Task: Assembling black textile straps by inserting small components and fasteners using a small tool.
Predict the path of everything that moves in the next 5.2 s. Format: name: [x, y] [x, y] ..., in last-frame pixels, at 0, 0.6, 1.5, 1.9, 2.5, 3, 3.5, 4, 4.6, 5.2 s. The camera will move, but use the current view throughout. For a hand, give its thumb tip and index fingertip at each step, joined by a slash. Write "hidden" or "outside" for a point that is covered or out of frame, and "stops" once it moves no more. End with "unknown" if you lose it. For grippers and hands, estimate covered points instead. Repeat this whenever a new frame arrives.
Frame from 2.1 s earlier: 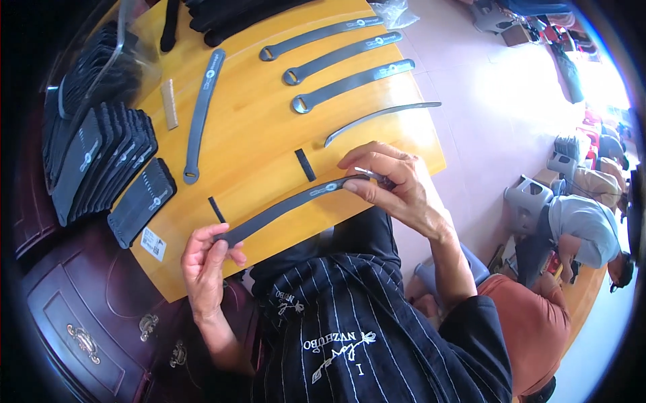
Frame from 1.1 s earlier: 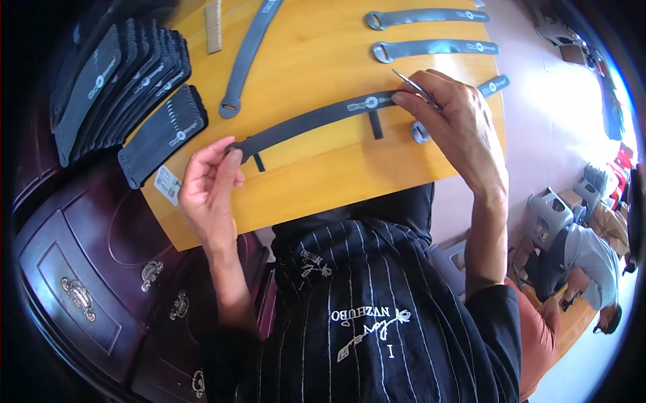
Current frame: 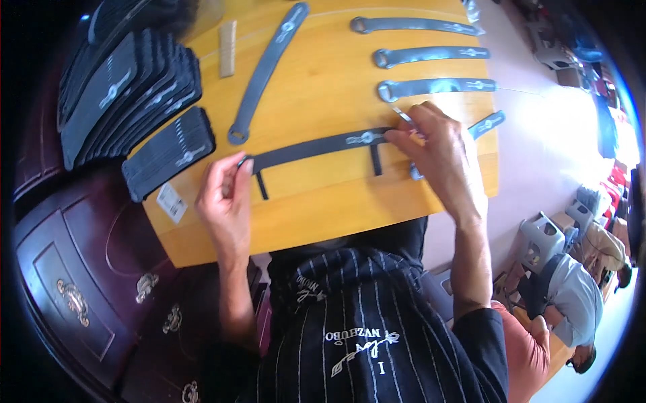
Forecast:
black hook-and-loop strap with logo: [319, 146] [327, 138] stops
black hook-and-loop strap with logo: [476, 130] [476, 130] [476, 130] [467, 147] [418, 198] [335, 193] [322, 162] [318, 153] [321, 153] [325, 150]
small metal-tipped hand tool: [409, 121] [416, 114] [372, 120] [475, 138] [427, 185] [442, 172] [449, 143] [447, 133] [444, 133] [440, 137]
left hand: [247, 164]/[243, 157] [257, 158]/[253, 154] [315, 188]/[302, 142] [342, 184]/[334, 134] [374, 211]/[382, 190] [256, 200]/[261, 189] [255, 174]/[250, 166] [255, 167]/[246, 164] stops
right hand: [397, 134]/[408, 129] [403, 126]/[419, 122] [367, 128]/[385, 123] [468, 144]/[463, 124] [423, 193]/[428, 181] [416, 184]/[417, 177] [415, 156]/[425, 158] [418, 141]/[425, 147] [415, 142]/[421, 146] [406, 143]/[414, 146]

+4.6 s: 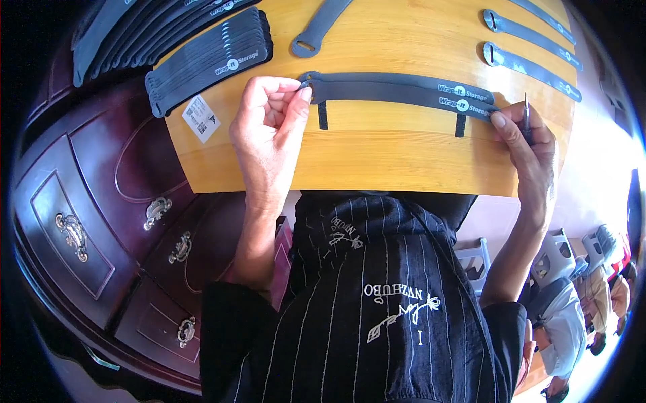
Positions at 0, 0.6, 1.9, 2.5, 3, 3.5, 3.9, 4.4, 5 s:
black hook-and-loop strap with logo: [537, 72] [537, 72] [537, 72] [537, 72] [537, 72] [537, 72] [534, 72] [507, 148] [410, 166]
small metal-tipped hand tool: [527, 120] [520, 122] [507, 106] [519, 105] [522, 106] [448, 84] [534, 86] [534, 165] [525, 186]
left hand: [308, 90]/[297, 87] [304, 92]/[292, 89] [304, 89]/[291, 88] [312, 90]/[307, 85] [283, 113]/[282, 102] [338, 90]/[325, 82] [322, 100]/[321, 89] [431, 175]/[439, 140] [305, 158]/[309, 144]
right hand: [496, 117]/[498, 123] [486, 114]/[490, 119] [482, 103]/[491, 113] [488, 102]/[497, 112] [490, 102]/[501, 113] [428, 91]/[446, 87] [512, 81]/[521, 74] [512, 157]/[525, 148] [493, 183]/[496, 181]

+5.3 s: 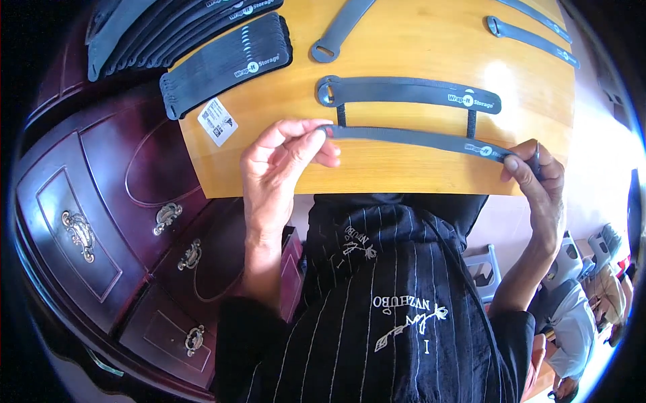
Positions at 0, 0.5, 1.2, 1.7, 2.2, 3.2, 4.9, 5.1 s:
black hook-and-loop strap with logo: [419, 138] [417, 106] [414, 106] [413, 106] [420, 104] [417, 103] [413, 98] [413, 98]
black hook-and-loop strap with logo: [537, 40] [537, 40] [537, 40] [537, 40] [537, 40] [537, 40] [543, 76] [546, 150]
small metal-tipped hand tool: [536, 160] [535, 134] [534, 131] [524, 129] [518, 127] [512, 121] [544, 63] [568, 169]
left hand: [318, 138]/[322, 127] [324, 108]/[317, 97] [326, 105]/[315, 96] [315, 111]/[305, 103] [314, 109]/[304, 102] [315, 108]/[313, 103] [400, 146]/[409, 133] [69, 119]/[92, 56]
right hand: [509, 159]/[508, 163] [503, 132]/[507, 133] [502, 128]/[505, 132] [493, 124]/[496, 130] [490, 122]/[498, 130] [493, 111]/[502, 121] [540, 73]/[542, 71] [551, 157]/[558, 145]

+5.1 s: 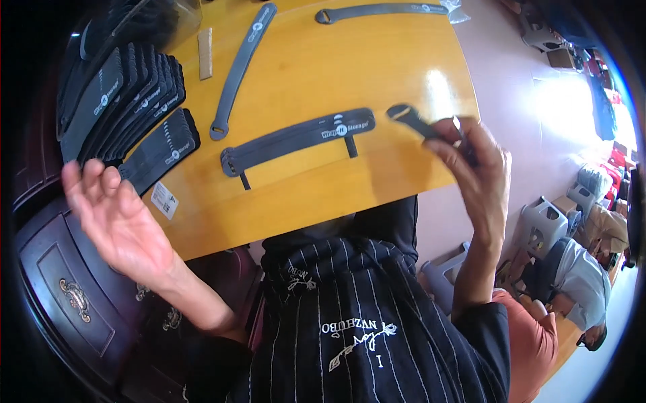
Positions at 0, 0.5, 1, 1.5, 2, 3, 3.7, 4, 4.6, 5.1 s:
black hook-and-loop strap with logo: [432, 135] [323, 218] [317, 182] [303, 160] [303, 154] stops
small metal-tipped hand tool: [464, 141] [375, 204] [420, 159] [413, 136] [420, 124] [422, 120] [409, 122] stops
left hand: [71, 204]/[75, 161] [278, 226]/[277, 214] [252, 203]/[258, 192] [239, 180]/[231, 174] [239, 172]/[229, 169] [239, 169]/[231, 169] [234, 171]/[226, 171] [234, 172]/[225, 173] [234, 172]/[226, 173] [240, 170]/[231, 171]
right hand: [439, 139]/[445, 124] [365, 220]/[374, 206] [392, 173]/[394, 168] [388, 149]/[395, 150] [389, 138]/[400, 140] [390, 132]/[398, 136] [373, 132]/[381, 136] [372, 132]/[383, 136] [371, 131]/[382, 137] [375, 128]/[387, 127]

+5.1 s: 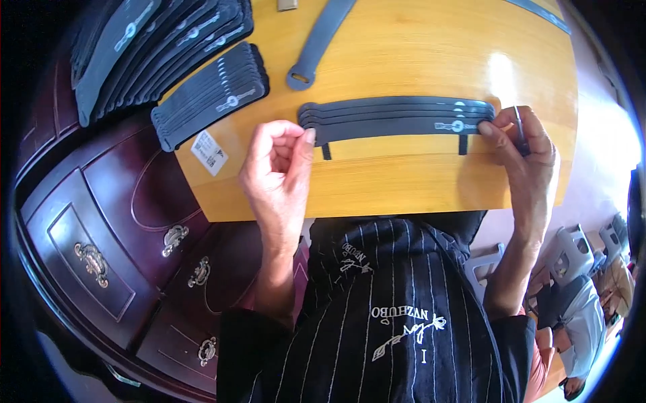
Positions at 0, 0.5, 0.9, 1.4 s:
small metal-tipped hand tool: [521, 130] [521, 122] [426, 117] outside
left hand: [312, 131]/[300, 132] [308, 129]/[300, 127] [352, 128]/[350, 127] [367, 144]/[362, 134]
right hand: [485, 125]/[497, 128] [484, 121]/[495, 124] [413, 126]/[437, 124] [502, 3]/outside

